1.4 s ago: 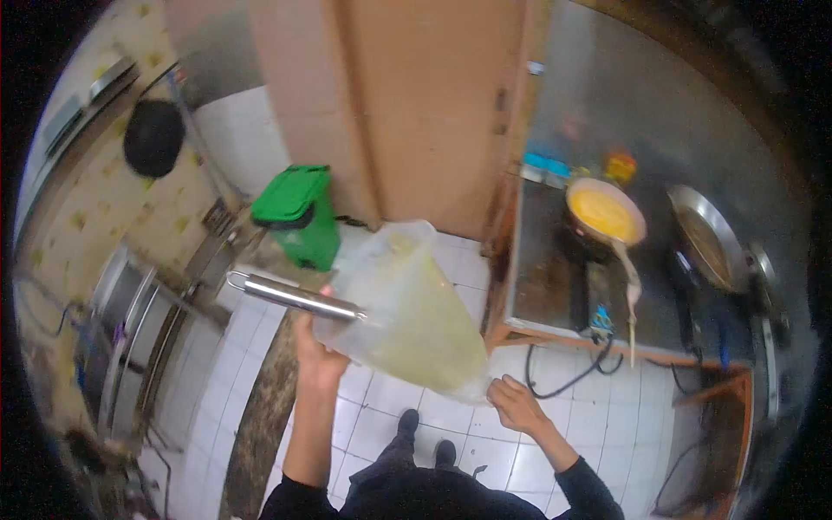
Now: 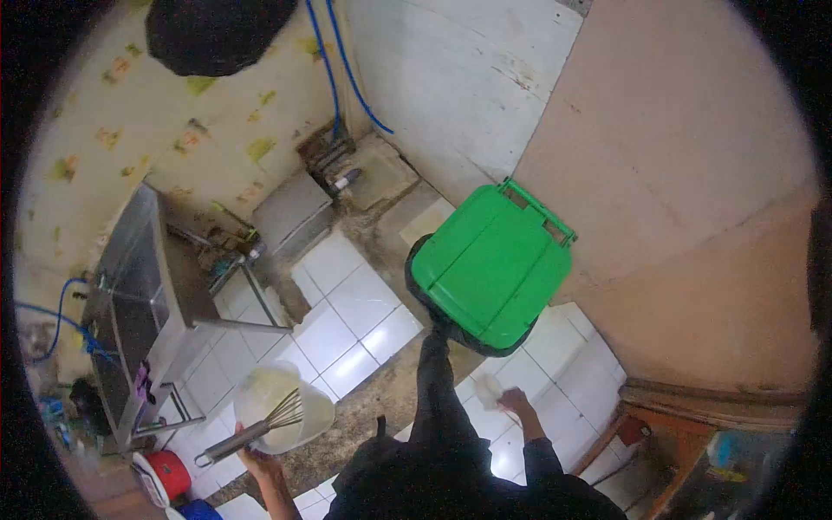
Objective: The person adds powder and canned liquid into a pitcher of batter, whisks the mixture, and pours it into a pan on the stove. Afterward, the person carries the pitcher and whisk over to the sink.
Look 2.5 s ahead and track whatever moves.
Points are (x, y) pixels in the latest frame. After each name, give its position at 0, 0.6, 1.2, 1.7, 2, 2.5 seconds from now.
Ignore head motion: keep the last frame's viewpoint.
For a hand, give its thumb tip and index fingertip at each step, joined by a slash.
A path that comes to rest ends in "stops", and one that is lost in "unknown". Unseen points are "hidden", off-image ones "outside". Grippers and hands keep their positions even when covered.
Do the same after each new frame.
translucent plastic pitcher: (282, 408) (268, 410) (266, 507) (165, 462) (112, 442) (111, 382)
metal whisk: (255, 430) (239, 438) outside (176, 485) (122, 464) (115, 392)
crumpled white tissue: (489, 390) (432, 283) hidden hidden hidden hidden
left hand: (236, 436)/(237, 420) (225, 442)/(227, 427) outside (170, 492)/(173, 487) (119, 471)/(122, 468) (110, 399)/(115, 401)
right hand: (494, 406)/(501, 404) (446, 320)/(445, 305) (408, 355)/(413, 355) (233, 367)/(235, 369) (105, 368)/(108, 369) (94, 353)/(99, 357)

